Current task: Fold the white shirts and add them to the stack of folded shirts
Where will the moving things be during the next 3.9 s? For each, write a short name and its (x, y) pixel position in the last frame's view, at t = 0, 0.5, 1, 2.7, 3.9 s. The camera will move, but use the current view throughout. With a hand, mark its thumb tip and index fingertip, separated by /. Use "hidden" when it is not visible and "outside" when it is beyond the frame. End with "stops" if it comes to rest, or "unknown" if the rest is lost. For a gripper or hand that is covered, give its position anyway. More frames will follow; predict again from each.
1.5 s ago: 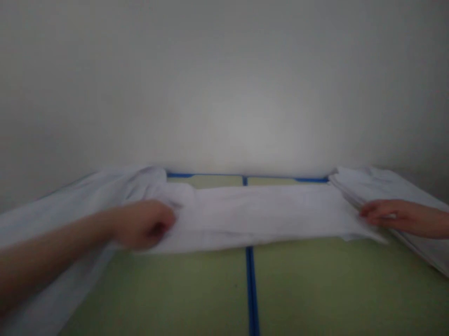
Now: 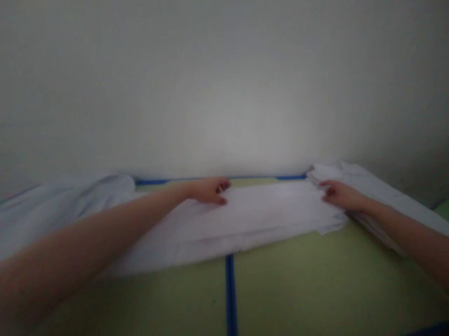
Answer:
white collared shirt: (226, 221) (231, 220) (220, 224) (200, 226) (210, 225)
left hand: (226, 202)/(231, 186) (220, 239)/(228, 210) (124, 224)/(137, 214) (41, 281)/(54, 284) unknown
right hand: (325, 197)/(320, 187) (304, 209)/(297, 194) (279, 198)/(275, 188) (259, 250)/(248, 244) (241, 218)/(236, 211)

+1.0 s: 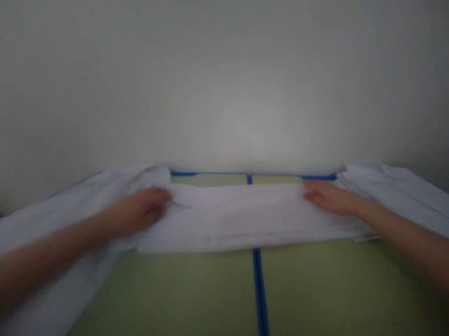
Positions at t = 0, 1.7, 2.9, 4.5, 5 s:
white collared shirt: (246, 217) (230, 216) (237, 217) (249, 215) (250, 216)
left hand: (165, 208)/(174, 200) (111, 244)/(120, 248) unknown
right hand: (306, 197)/(301, 186) (288, 246)/(275, 239) (268, 213)/(262, 206) (354, 202)/(364, 205) (355, 203)/(366, 206)

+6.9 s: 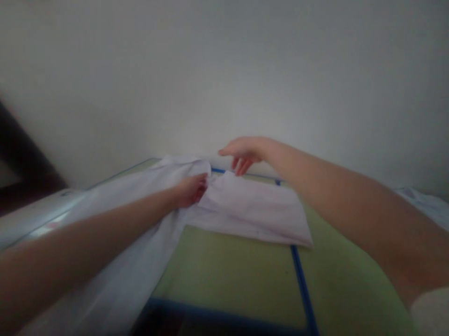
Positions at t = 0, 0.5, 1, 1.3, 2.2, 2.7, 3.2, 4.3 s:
white collared shirt: (249, 208) (242, 209) (242, 214) (242, 214) (245, 216) (245, 214) (256, 213) (270, 248)
right hand: (216, 155)/(225, 159) (245, 226)/(233, 192) (233, 185)/(235, 179) (234, 188)/(236, 188) (231, 196)/(232, 191) (233, 187)/(235, 172) (261, 192)/(265, 191) (302, 198)/(300, 197)

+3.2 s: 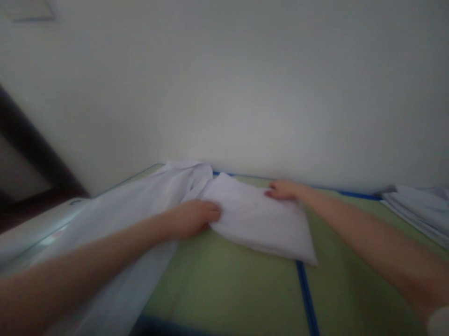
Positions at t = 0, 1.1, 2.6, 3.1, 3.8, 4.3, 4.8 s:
white collared shirt: (258, 219) (275, 258) (285, 210) (290, 250) (282, 247) (280, 245) (280, 241)
left hand: (209, 223)/(216, 226) (261, 191)/(260, 194) (298, 165)/(310, 157) (257, 185)/(265, 184) (257, 187)/(259, 173) (263, 184)/(262, 179) (264, 186)/(265, 176)
right hand: (265, 196)/(270, 194) (310, 203)/(308, 201) (333, 181)/(317, 176) (323, 200)/(312, 190) (304, 192)/(301, 179) (293, 187)/(291, 182) (290, 190)/(289, 180)

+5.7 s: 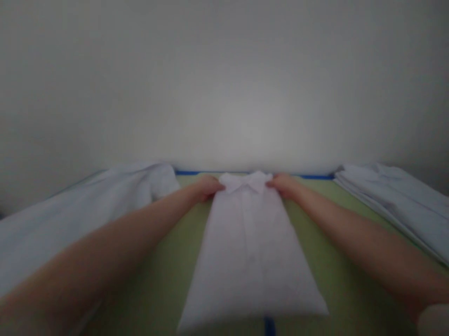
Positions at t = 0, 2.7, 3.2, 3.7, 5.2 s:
white collared shirt: (251, 241) outside outside outside hidden
white collared shirt: (77, 215) hidden hidden hidden outside
right hand: (266, 187)/(265, 183) (445, 210)/(421, 204) outside outside (139, 202)/(151, 191)

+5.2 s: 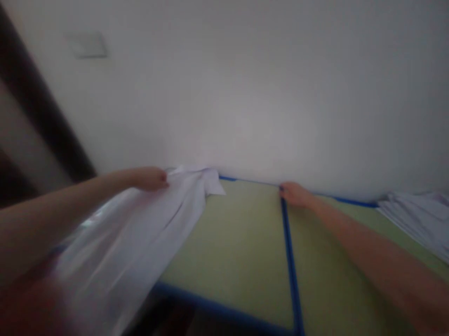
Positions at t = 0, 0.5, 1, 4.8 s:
white collared shirt: (140, 238) (149, 234) (164, 226) (282, 256)
left hand: (171, 189)/(164, 189) (175, 174)/(170, 179) (206, 156)/(199, 152) (286, 182)/(282, 187)
right hand: (279, 193)/(277, 189) (205, 177)/(208, 177) (227, 144)/(226, 147) (283, 187)/(283, 175)

